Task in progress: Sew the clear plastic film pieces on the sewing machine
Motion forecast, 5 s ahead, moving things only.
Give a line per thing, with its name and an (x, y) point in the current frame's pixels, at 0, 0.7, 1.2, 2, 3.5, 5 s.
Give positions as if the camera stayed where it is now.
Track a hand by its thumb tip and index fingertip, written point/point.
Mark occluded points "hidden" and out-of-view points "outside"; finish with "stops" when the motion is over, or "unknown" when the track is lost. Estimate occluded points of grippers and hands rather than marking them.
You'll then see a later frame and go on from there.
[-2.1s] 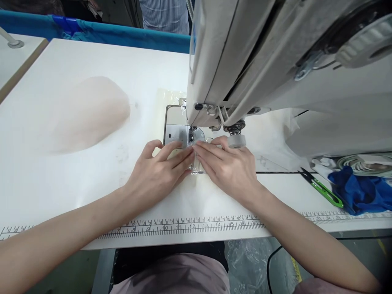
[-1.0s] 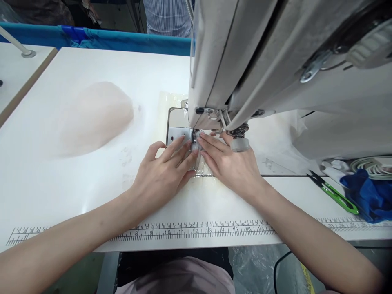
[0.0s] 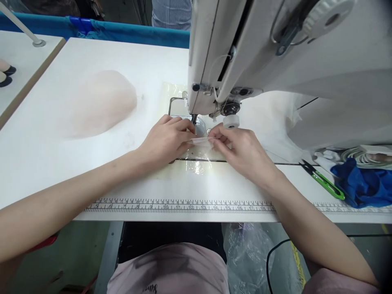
clear plastic film piece: (199, 141) (198, 143) (197, 139) (195, 133) (195, 129) (195, 130)
left hand: (191, 138)/(197, 138) (192, 147)/(197, 141) (185, 147)/(198, 141) (189, 147)/(195, 138) (192, 144)/(195, 133) (193, 148)/(197, 134)
right hand: (211, 139)/(209, 141) (206, 145)/(201, 146) (208, 143)/(203, 148) (209, 143)/(197, 135) (206, 139)/(198, 128) (211, 142)/(198, 132)

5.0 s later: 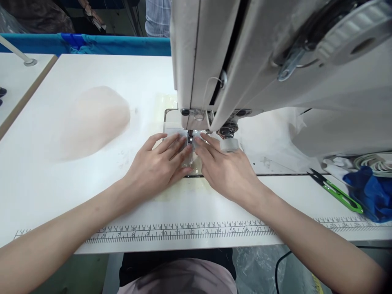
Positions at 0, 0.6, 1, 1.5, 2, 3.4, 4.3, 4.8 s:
clear plastic film piece: (192, 145) (190, 144) (188, 146) (187, 147) (187, 145) (180, 142) (7, 157) (92, 119)
left hand: (190, 165)/(194, 149) (190, 166)/(194, 147) (184, 165)/(191, 155) (183, 168)/(190, 157) (185, 164)/(190, 152) (170, 145)/(175, 140) outside/(27, 100) (89, 95)/(94, 91)
right hand: (209, 157)/(195, 147) (207, 156)/(196, 149) (203, 153)/(196, 158) (198, 166)/(192, 161) (196, 163)/(193, 157) (201, 154)/(194, 148) (70, 120)/(80, 135) (125, 99)/(122, 96)

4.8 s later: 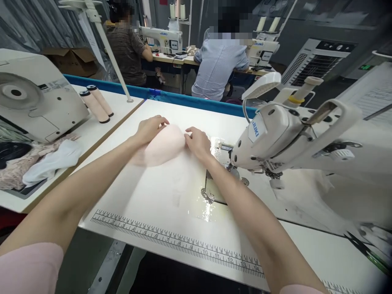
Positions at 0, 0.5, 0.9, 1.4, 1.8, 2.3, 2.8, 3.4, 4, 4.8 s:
clear plastic film piece: (167, 143) (181, 145) hidden hidden hidden hidden hidden hidden hidden hidden
clear plastic film piece: hidden hidden (304, 189) (319, 214) (289, 273) (250, 248) (230, 229) (237, 219) (236, 209) (236, 210)
left hand: (167, 128)/(169, 126) (188, 180)/(190, 172) (263, 227)/(261, 224) (292, 215)/(297, 199) (278, 253)/(253, 252) (246, 235)/(236, 227) (226, 197)/(224, 210) (238, 200)/(230, 199) (232, 197)/(229, 197) (233, 195)/(225, 196)
right hand: (188, 135)/(185, 132) (259, 202)/(247, 201) (308, 202)/(295, 200) (313, 228)/(308, 227) (270, 242)/(307, 268) (247, 211)/(275, 229) (248, 208)/(245, 232) (240, 202)/(239, 204) (244, 197)/(238, 194) (242, 202)/(235, 196)

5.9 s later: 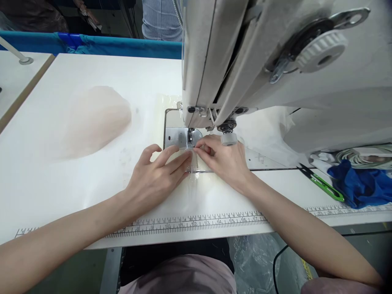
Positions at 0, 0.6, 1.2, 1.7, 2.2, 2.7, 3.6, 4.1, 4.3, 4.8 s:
clear plastic film piece: (195, 167) (194, 158) (194, 155) (195, 153) (192, 164) (193, 154) (194, 171) (194, 161) (193, 159) (192, 150)
left hand: (185, 165)/(193, 158) (187, 159)/(193, 147) (190, 161)/(195, 146) (188, 162)/(192, 149) (170, 158)/(179, 167) (198, 155)/(184, 171) (190, 181)/(196, 176) (181, 182)/(195, 173) (182, 178)/(195, 168) (183, 161)/(193, 151)
right hand: (197, 146)/(198, 151) (199, 151)/(197, 146) (201, 149)/(198, 143) (205, 149)/(202, 144) (205, 167)/(201, 166) (207, 153)/(200, 154) (205, 172)/(202, 178) (204, 170)/(201, 177) (205, 164)/(200, 173) (203, 150)/(198, 155)

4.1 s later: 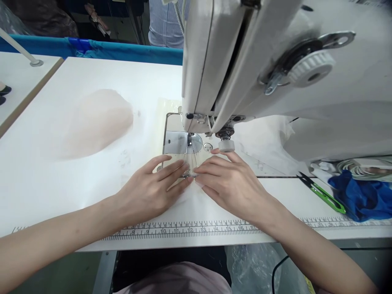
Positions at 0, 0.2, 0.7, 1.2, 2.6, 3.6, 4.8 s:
clear plastic film piece: (192, 166) (191, 163) (191, 155) (190, 154) (190, 149) (184, 154) (192, 151)
left hand: (179, 187)/(193, 178) (180, 182)/(193, 172) (181, 165)/(192, 155) (181, 175)/(193, 165) (184, 163)/(190, 148) (166, 152)/(184, 150) (187, 172)/(193, 154)
right hand: (201, 175)/(198, 182) (202, 169)/(198, 177) (201, 155)/(196, 159) (200, 159)/(193, 158) (197, 155)/(195, 147) (201, 165)/(188, 165) (200, 157)/(195, 150)

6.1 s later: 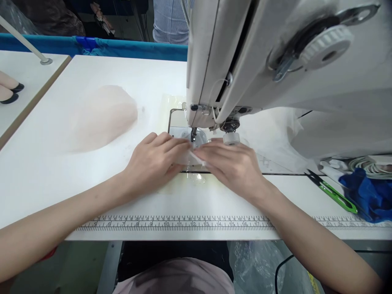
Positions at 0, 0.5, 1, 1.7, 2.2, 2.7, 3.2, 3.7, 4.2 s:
clear plastic film piece: (193, 152) (194, 145) (196, 144) (194, 152) (193, 149) (193, 147) (191, 145) (190, 143) (190, 140)
left hand: (183, 156)/(191, 146) (193, 145)/(191, 146) (194, 145)/(191, 148) (183, 164)/(195, 154) (185, 163)/(194, 153) (181, 164)/(194, 158) (187, 168)/(195, 156) (189, 164)/(192, 149) (188, 158)/(192, 144)
right hand: (204, 155)/(195, 155) (203, 140)/(201, 141) (204, 138)/(203, 141) (204, 166)/(200, 170) (204, 165)/(200, 169) (204, 166)/(197, 164) (203, 162)/(195, 157) (197, 159)/(195, 151) (197, 154)/(196, 148)

